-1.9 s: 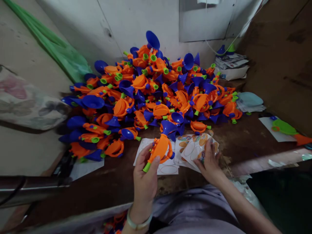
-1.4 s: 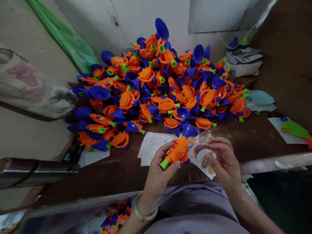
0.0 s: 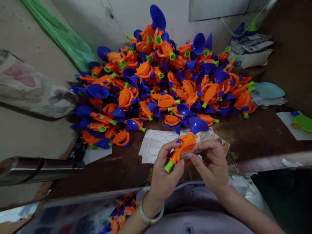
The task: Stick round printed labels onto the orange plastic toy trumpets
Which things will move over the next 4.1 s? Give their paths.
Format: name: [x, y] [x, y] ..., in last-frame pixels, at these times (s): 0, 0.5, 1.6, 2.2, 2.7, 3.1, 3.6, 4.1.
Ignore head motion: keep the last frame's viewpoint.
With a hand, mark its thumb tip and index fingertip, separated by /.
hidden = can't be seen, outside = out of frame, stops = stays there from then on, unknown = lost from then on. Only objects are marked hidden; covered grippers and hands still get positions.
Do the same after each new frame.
orange toy trumpet with blue bell: [185, 147] [186, 147] [121, 170] stops
white sheet of oval stickers: [220, 144] [220, 144] [207, 152] [209, 152] [184, 146] [173, 148] [171, 145] [168, 148]
oval printed label: [186, 154] [187, 153] [118, 169] stops
oval printed label: hidden hidden hidden hidden hidden hidden [184, 134] [185, 143]
left hand: [184, 159]/[180, 148] [185, 159]/[181, 148] [120, 170]/[114, 169] [200, 153]/[202, 140] [183, 147]/[180, 138] [177, 147]/[173, 138] [165, 138]/[161, 132] [166, 141]/[163, 134]
right hand: [190, 153]/[198, 150] [193, 146]/[196, 147] [220, 148]/[223, 137] [216, 147]/[222, 133] [200, 139]/[203, 129] [189, 147]/[189, 147] [194, 154]/[193, 141] [192, 149]/[187, 149]

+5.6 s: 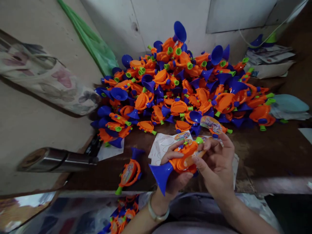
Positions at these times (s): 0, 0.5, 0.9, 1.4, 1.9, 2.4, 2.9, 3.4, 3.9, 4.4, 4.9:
orange toy trumpet with blue bell: [184, 158] [187, 156] [186, 156] [186, 156] [182, 158] [188, 149] [181, 155] [180, 157] [181, 157] [179, 158] [173, 158]
oval printed label: [194, 158] [194, 158] [193, 158] [189, 160] [187, 158] hidden hidden hidden hidden hidden hidden
oval printed label: [211, 125] [208, 126] [206, 125] [215, 127] [218, 121] [207, 122] [184, 157] [183, 159] [183, 159] [181, 160] [174, 163]
left hand: [193, 172]/[183, 159] [195, 168]/[185, 158] [189, 165]/[185, 156] [188, 166]/[185, 160] [182, 165]/[179, 160] [193, 170]/[183, 146] [179, 164]/[174, 144] [184, 168]/[178, 151] [180, 164]/[178, 153] [178, 166]/[176, 157] [171, 168]/[170, 160]
right hand: [195, 154]/[215, 132] [193, 156]/[215, 134] [192, 156]/[212, 135] [198, 151]/[221, 133] [197, 146]/[217, 131] [190, 159]/[202, 139] [191, 148]/[196, 150] [189, 151]/[195, 153] [189, 153]/[195, 155] [188, 152]/[191, 156] [184, 148]/[200, 130]

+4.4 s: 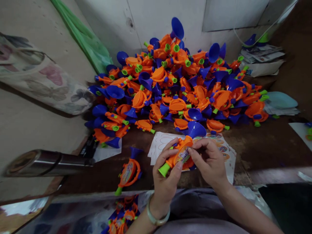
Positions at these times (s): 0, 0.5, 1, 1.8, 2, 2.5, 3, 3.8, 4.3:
orange toy trumpet with blue bell: [181, 153] [175, 154] [112, 169] [110, 172] stops
white sheet of oval stickers: [166, 144] [166, 144] [175, 155] [178, 170] [176, 179] [175, 172] [180, 171] [177, 173] [173, 153]
oval printed label: [183, 156] [176, 159] [146, 165] [106, 172] stops
left hand: [180, 162]/[178, 153] [173, 165]/[172, 157] [137, 169]/[136, 156] [172, 172]/[177, 163] [174, 157]/[176, 148] [179, 156]/[178, 144] [177, 150]/[179, 139] [179, 142]/[181, 133] [178, 150]/[179, 148]
right hand: [189, 148]/[192, 151] [185, 144]/[200, 126] [187, 158]/[186, 139] [186, 152]/[185, 151] [185, 162]/[178, 160] [186, 175]/[176, 178] [189, 162]/[186, 152] [197, 184]/[187, 184] [252, 134]/[249, 121]

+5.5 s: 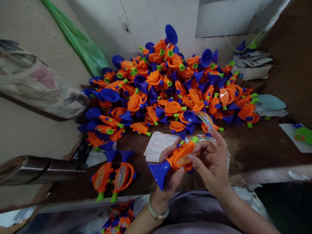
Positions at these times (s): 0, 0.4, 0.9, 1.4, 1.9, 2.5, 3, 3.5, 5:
orange toy trumpet with blue bell: [181, 157] [182, 157] [181, 156] [180, 156] [186, 149] [179, 154] [181, 155] [181, 155] [110, 167]
oval printed label: [185, 161] [185, 160] [184, 158] [183, 160] [186, 153] hidden hidden hidden hidden
oval printed label: [206, 121] [203, 120] [202, 123] [200, 122] [206, 121] [182, 162] [182, 157] [183, 155] hidden
right hand: [191, 154]/[209, 131] [190, 154]/[207, 130] [190, 152]/[203, 134] [190, 152]/[203, 134] [194, 144]/[207, 126] [189, 153]/[193, 154] [189, 150]/[193, 151] [188, 150]/[193, 152] [176, 161]/[170, 154]

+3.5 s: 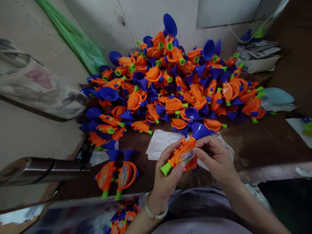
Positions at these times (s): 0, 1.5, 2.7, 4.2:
orange toy trumpet with blue bell: [184, 155] [112, 167] [117, 167] [117, 167]
white sheet of oval stickers: [163, 144] [165, 150] [173, 167] [174, 171]
oval printed label: [186, 157] hidden [115, 166] [115, 166]
left hand: [185, 163]/[179, 144] [139, 169]/[137, 157] [177, 152]/[179, 146] [167, 141]/[167, 138]
right hand: [191, 149]/[196, 151] [179, 158]/[172, 151] [192, 164]/[180, 164] [194, 166]/[190, 154]

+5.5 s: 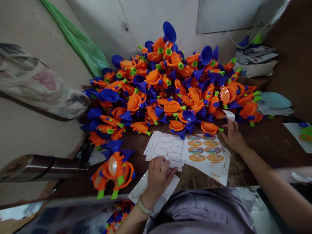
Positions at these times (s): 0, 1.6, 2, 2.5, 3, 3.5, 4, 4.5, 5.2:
orange toy trumpet with blue bell: [210, 128] [185, 163] [178, 159] [176, 159] [176, 157] [176, 158] [177, 156] [174, 159] [176, 160]
oval printed label: hidden hidden [188, 159] [177, 163] [178, 160] [179, 161] [176, 159] hidden hidden
oval printed label: [229, 116] [256, 127] [223, 118] [205, 121] [201, 121] [203, 121] [194, 125] [188, 139] [177, 164]
left hand: [173, 166]/[170, 163] [159, 166]/[177, 149] [172, 175]/[168, 145] [179, 175]/[169, 151] [174, 166]/[169, 150] [176, 166]/[169, 152] [171, 159]/[172, 145] [178, 166]/[168, 143] [178, 176]/[170, 146]
right hand: [220, 131]/[222, 120] [206, 156]/[227, 137] [199, 151]/[233, 124] [186, 155]/[211, 130] [186, 154]/[208, 128] [186, 151]/[202, 131] [188, 144]/[203, 121] unknown

